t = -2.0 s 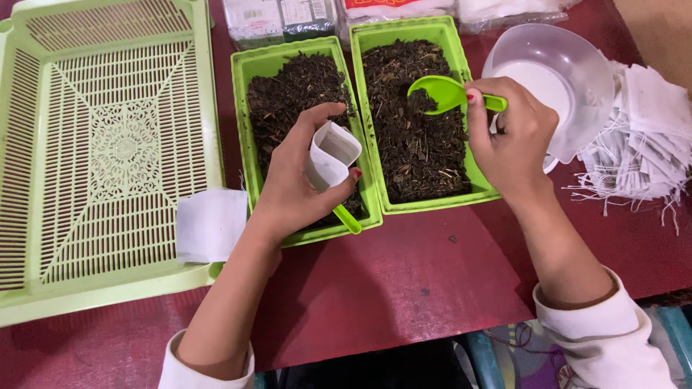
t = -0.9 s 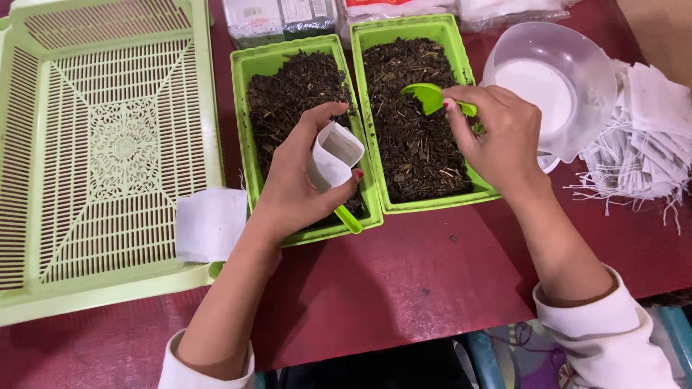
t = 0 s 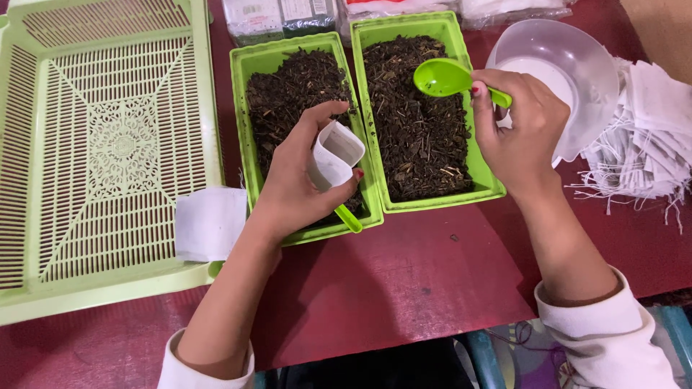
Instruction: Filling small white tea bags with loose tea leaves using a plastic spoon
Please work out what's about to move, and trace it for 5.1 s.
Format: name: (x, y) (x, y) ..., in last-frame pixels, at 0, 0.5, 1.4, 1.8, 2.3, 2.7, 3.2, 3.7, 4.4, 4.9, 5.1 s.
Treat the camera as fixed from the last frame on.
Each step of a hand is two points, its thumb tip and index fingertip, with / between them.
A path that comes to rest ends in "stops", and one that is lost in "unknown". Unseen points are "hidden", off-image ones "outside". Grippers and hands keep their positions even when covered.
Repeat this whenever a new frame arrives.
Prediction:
green plastic spoon: (461, 82) (447, 111) (450, 87) (449, 98) (480, 86) (472, 134) (401, 172) (479, 83) (438, 104) (466, 95) (473, 89)
small white tea bag: (335, 156) (336, 154) (336, 156) (336, 156) (340, 156) (348, 164) (340, 169) (343, 163) stops
left hand: (352, 177)/(347, 112) (354, 177)/(347, 112) (354, 176)/(347, 112) (353, 177)/(348, 113) (350, 179)/(348, 114) (353, 188)/(361, 116) (359, 185)/(353, 105) stops
right hand: (480, 82)/(474, 78) (456, 109)/(450, 105) (455, 94)/(453, 91) (462, 88)/(458, 91) (510, 66)/(500, 83) (513, 125)/(495, 123) (410, 207)/(414, 192) (492, 92)/(488, 85) (441, 100)/(445, 105) (486, 75)/(481, 86) (501, 68)/(493, 83)

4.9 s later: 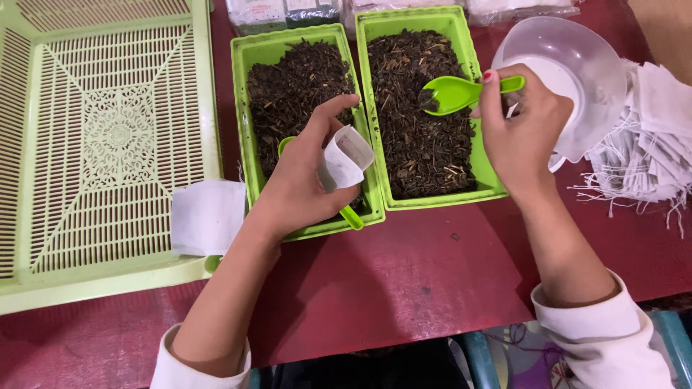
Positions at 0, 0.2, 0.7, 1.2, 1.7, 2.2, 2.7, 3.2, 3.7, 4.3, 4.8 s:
green plastic spoon: (470, 92) (477, 86) (484, 82) (483, 83) (487, 84) (478, 136) (416, 183) (422, 172) (456, 104) (466, 90) (450, 97)
small white tea bag: (346, 159) (345, 159) (345, 159) (345, 158) (345, 158) (351, 163) (349, 174) (340, 167) (272, 156) (325, 146) (334, 149)
left hand: (349, 185)/(360, 103) (349, 185)/(358, 102) (350, 184)/(359, 102) (350, 185)/(361, 101) (348, 185)/(359, 101) (358, 191)/(367, 109) (358, 199)/(371, 105) (342, 189)/(362, 99) (249, 169)/(295, 57) (343, 160)/(329, 88) (350, 167)/(339, 93)
right hand: (491, 72)/(486, 83) (507, 65)/(498, 80) (517, 59)/(507, 69) (512, 57)/(502, 69) (518, 51)/(498, 68) (517, 140)/(497, 131) (421, 203)/(434, 195) (441, 234)/(436, 205) (468, 122)/(466, 109) (485, 93)/(473, 91) (465, 94)/(458, 94)

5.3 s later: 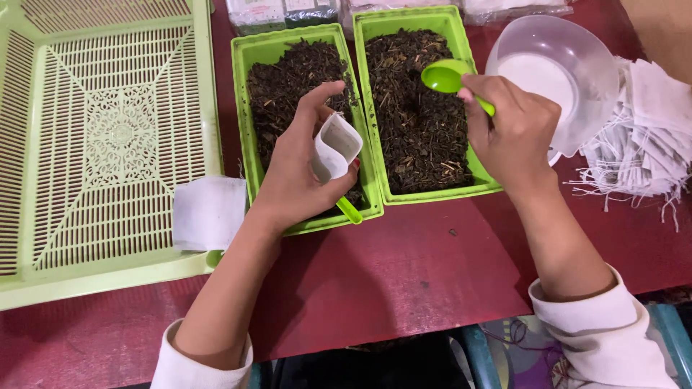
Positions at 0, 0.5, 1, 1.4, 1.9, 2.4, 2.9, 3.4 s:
green plastic spoon: (460, 82) (424, 104) (473, 71) (453, 81) (450, 90) (466, 84) (471, 71) (449, 102)
left hand: (348, 168)/(343, 89) (360, 167)/(345, 89) (359, 171)/(347, 91) (358, 172)/(349, 92) (361, 173)/(350, 92) (363, 176)/(352, 94) (357, 182)/(356, 98) (357, 182)/(356, 99)
right hand: (466, 87)/(465, 87) (430, 114)/(424, 107) (490, 74)/(480, 75) (463, 87)/(459, 78) (464, 82)/(461, 85) (486, 68)/(483, 78) (481, 80)/(477, 74) (457, 102)/(457, 109)

